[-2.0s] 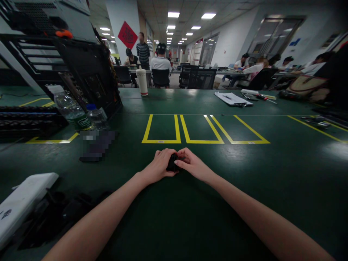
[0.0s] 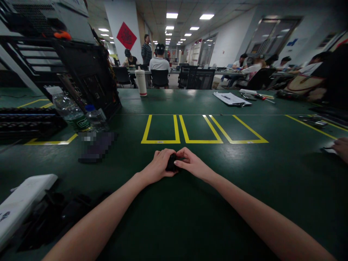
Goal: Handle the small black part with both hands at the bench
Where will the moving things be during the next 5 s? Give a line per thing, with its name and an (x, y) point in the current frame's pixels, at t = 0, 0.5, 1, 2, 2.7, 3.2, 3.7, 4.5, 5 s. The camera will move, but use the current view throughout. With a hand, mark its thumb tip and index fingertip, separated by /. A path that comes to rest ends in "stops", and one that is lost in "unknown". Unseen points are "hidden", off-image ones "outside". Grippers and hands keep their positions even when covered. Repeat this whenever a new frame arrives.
right hand: (176, 162)/(176, 157) (176, 164)/(176, 159) (176, 169)/(177, 159) (176, 169)/(176, 159) (176, 165)/(176, 158) (176, 171)/(176, 159) stops

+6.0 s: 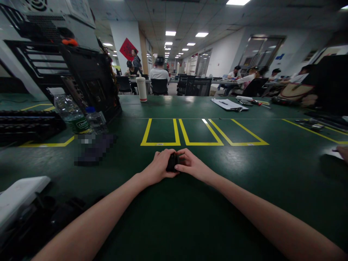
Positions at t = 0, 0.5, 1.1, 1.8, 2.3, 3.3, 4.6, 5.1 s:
right hand: (177, 166)/(177, 157) (179, 173)/(179, 158) (178, 169)/(177, 157) (175, 165)/(176, 159) (176, 165)/(175, 159) (178, 163)/(177, 158) (178, 162)/(178, 160) (178, 165)/(178, 160)

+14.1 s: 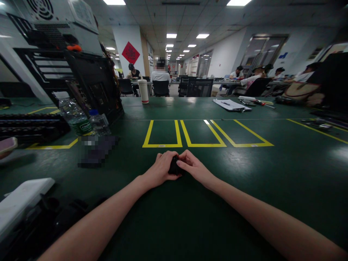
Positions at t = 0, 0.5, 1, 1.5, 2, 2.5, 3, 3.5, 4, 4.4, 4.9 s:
right hand: (179, 162)/(179, 161) (178, 164)/(179, 162) (179, 168)/(179, 161) (179, 163)/(178, 161) (179, 163)/(178, 160) (179, 162)/(179, 161) (179, 167)/(180, 161) (179, 171)/(179, 161) (178, 165)/(178, 161) (180, 163)/(179, 161) (179, 168)/(179, 161)

